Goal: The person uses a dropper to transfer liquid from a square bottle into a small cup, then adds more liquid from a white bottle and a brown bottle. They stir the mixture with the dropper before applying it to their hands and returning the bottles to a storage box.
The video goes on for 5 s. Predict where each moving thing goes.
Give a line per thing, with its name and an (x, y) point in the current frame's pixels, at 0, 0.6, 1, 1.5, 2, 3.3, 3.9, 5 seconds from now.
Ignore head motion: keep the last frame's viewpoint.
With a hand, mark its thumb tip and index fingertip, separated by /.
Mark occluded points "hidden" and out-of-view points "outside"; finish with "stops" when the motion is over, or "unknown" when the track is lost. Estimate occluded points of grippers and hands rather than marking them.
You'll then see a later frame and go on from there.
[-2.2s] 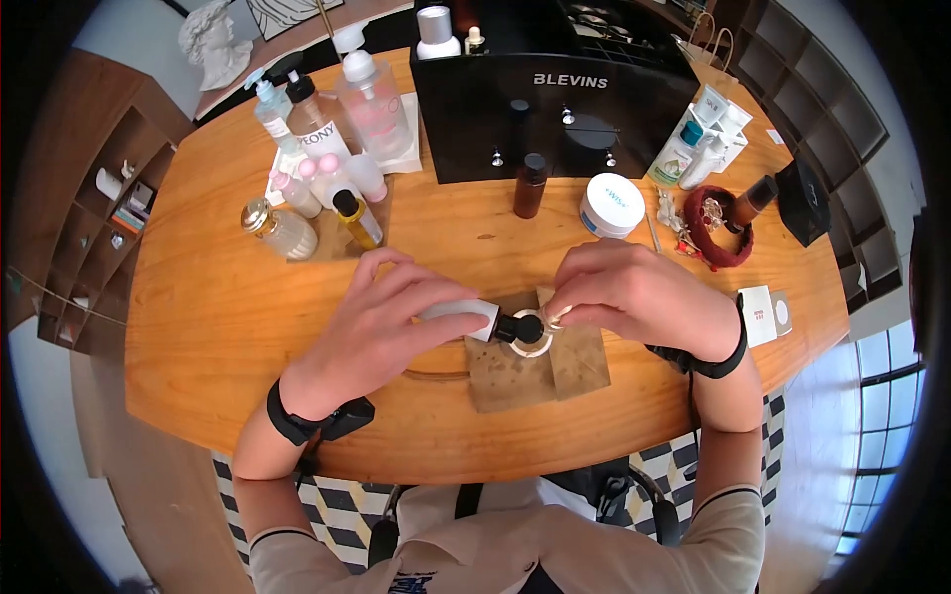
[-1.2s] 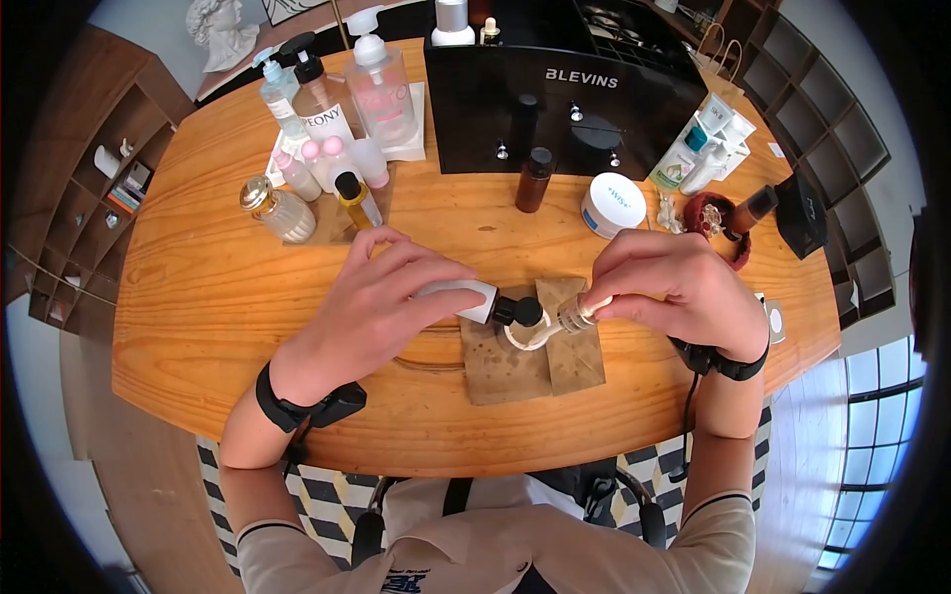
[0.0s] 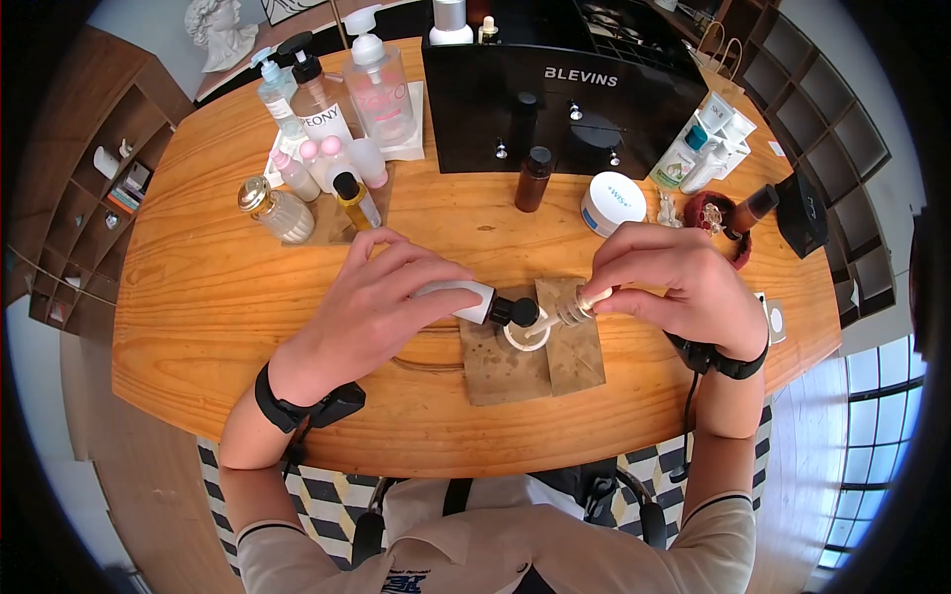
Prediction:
glass dropper with white bulb: (574, 310) (569, 320) (569, 312) (555, 312) (559, 324) (553, 306) (565, 303) (558, 310)
right hand: (600, 311)/(594, 295) (596, 326)/(589, 307) (594, 318)/(589, 299) (576, 317)/(570, 307) (572, 331)/(565, 318) (565, 315)/(563, 300) (593, 309)/(586, 295) (569, 320)/(568, 305)

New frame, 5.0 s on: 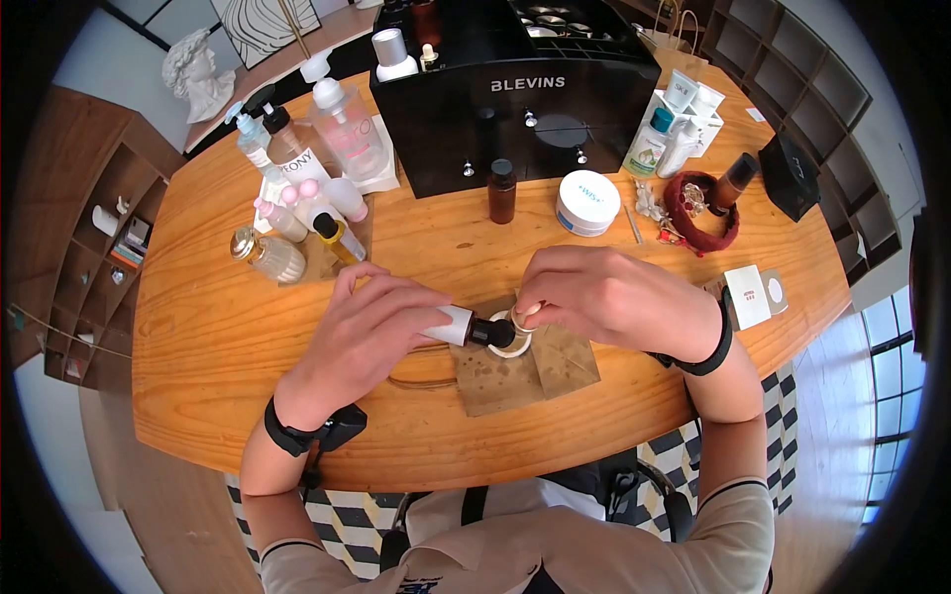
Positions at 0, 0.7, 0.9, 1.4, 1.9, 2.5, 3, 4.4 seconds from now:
right hand: (536, 325)/(534, 311) (536, 320)/(531, 309) (539, 329)/(533, 315) (531, 326)/(527, 312) (560, 319)/(537, 311) (555, 326)/(530, 320) (543, 323)/(514, 318) (525, 321)/(514, 300)

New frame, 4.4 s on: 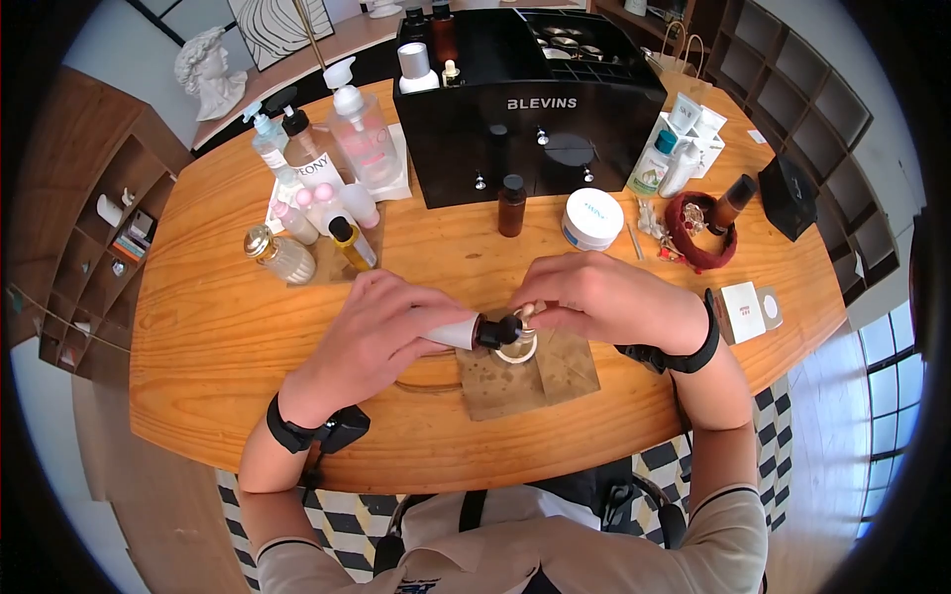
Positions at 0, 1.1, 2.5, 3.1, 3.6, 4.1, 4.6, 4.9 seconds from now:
amber bottle with white label and black cap: (456, 330) (448, 293) (475, 248) (473, 162) (582, 279) (564, 346) stops
left hand: (438, 346)/(461, 315) (438, 316)/(451, 266) (419, 276)/(460, 255) (431, 313)/(437, 342) (459, 399)/(466, 375) (462, 423)/(475, 392) stops
right hand: (533, 327)/(523, 308) (521, 338)/(498, 247) (498, 186)/(495, 164) (493, 83)/(495, 88) (620, 320)/(627, 276) (587, 407)/(569, 391) (567, 371)/(566, 360) (571, 377)/(569, 364)

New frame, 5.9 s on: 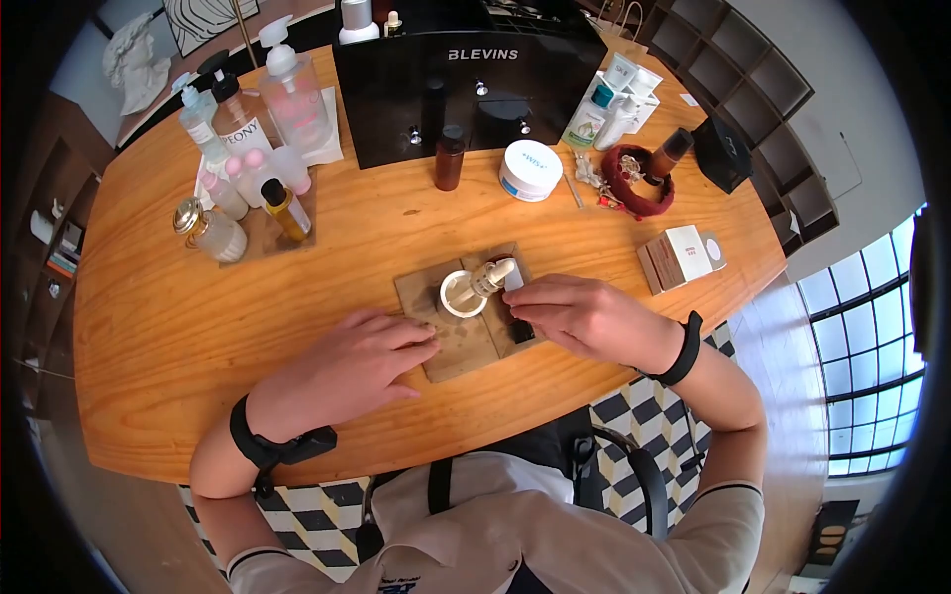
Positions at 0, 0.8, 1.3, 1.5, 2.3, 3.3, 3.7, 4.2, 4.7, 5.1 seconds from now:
amber bottle with white label and black cap: (513, 297) (519, 281) (540, 309) (539, 310) (524, 335) (529, 319) (484, 343) (496, 343) (538, 287) (493, 262)
left hand: (414, 397)/(433, 347) (415, 397)/(433, 348) (413, 398)/(430, 349) (413, 397)/(429, 348) (411, 398)/(430, 349) (402, 393)/(426, 347) (395, 384)/(422, 349) (398, 386)/(423, 348) (415, 359)/(426, 291) (493, 355)/(475, 278)
right hand: (537, 327)/(524, 315) (546, 307)/(540, 302) (571, 324)/(550, 308) (573, 328)/(549, 313) (536, 349)/(514, 326) (530, 337)/(518, 312) (497, 362)/(482, 339) (508, 358)/(488, 335) (556, 307)/(531, 203) (524, 301)/(512, 162)

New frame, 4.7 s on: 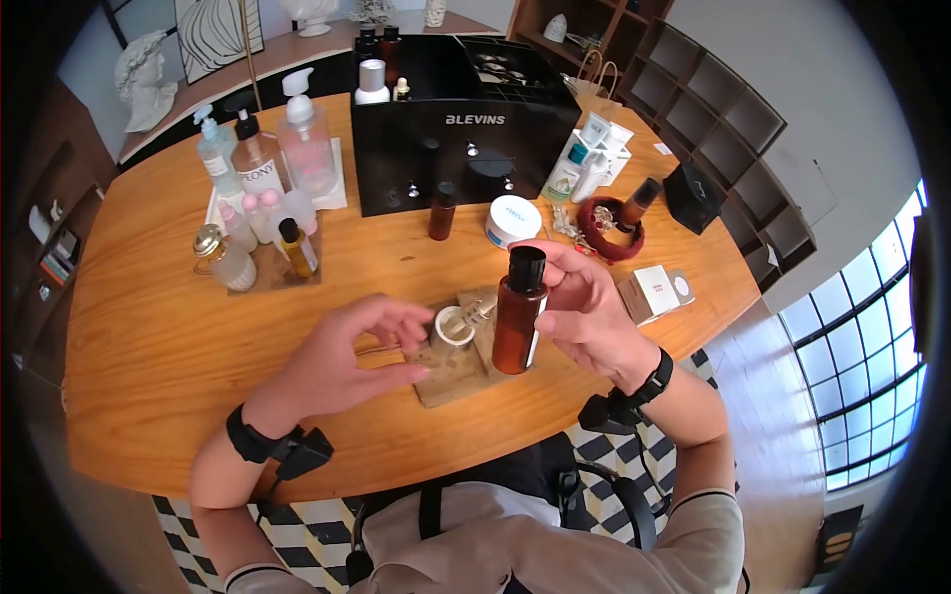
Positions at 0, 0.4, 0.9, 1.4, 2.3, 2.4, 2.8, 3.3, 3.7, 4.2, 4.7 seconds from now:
amber bottle with white label and black cap: (519, 316) (483, 294) (452, 284) (492, 233) (409, 56) stops
left hand: (416, 376)/(426, 320) (483, 365)/(468, 306) (427, 313)/(406, 281) (427, 299)/(399, 258) (403, 375)/(383, 351) (398, 368)/(374, 343) (376, 340)/(383, 306) (209, 179)/(341, 148) (249, 199)/(418, 165) (340, 237)/(450, 167) (320, 188)/(424, 143)
right hand: (533, 328)/(513, 247) (508, 319)/(498, 214) (519, 268)/(539, 255) (516, 191)/(534, 176) (417, 35)/(423, 28) (417, 34)/(422, 27) (415, 11)/(425, 5) (434, 62)/(354, 134) (585, 122)/(451, 124) (398, 206)/(494, 158) (442, 146)/(454, 85)

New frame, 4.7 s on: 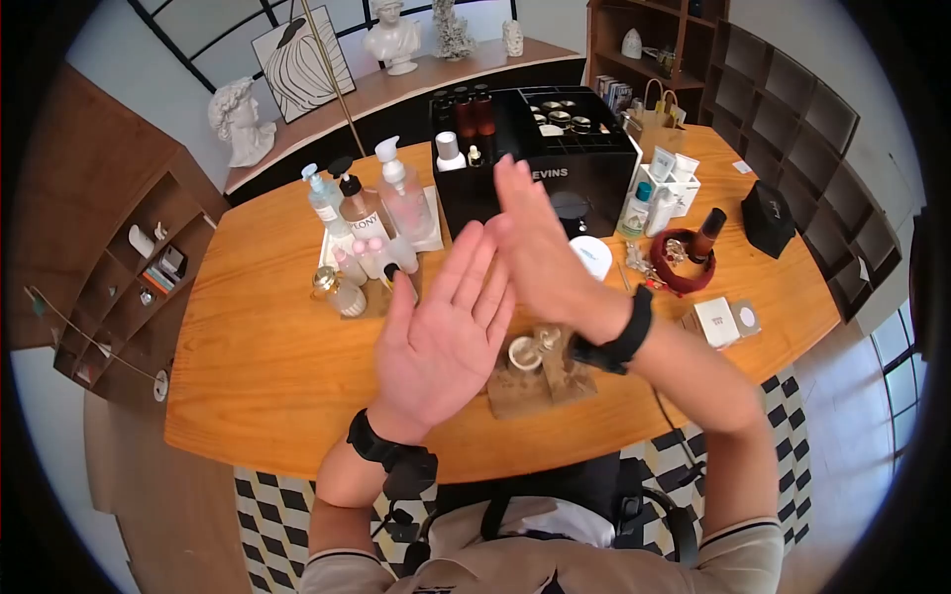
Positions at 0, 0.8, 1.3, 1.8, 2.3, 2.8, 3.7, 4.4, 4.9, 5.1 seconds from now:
small brown bottle with black flip cap: (522, 256) (522, 256) (522, 256) (522, 256) (522, 257) (470, 304) (487, 338) (485, 338) (499, 349) (495, 352)
left hand: (402, 264)/(475, 224) (447, 311)/(459, 334) (458, 316)/(461, 318) (434, 333)/(449, 347) (432, 331)/(446, 344) (474, 329)/(461, 288) (491, 367)/(490, 341) (492, 360)/(483, 325) (494, 372)/(490, 337) (496, 378)/(485, 336)
right hand: (492, 221)/(503, 163) (681, 229)/(681, 296) (560, 200)/(561, 199) (427, 181)/(428, 173) (530, 248)/(519, 236) (484, 283)/(464, 268) (496, 323)/(497, 301) (486, 362)/(511, 291) (490, 367)/(533, 299) (492, 374)/(528, 300)

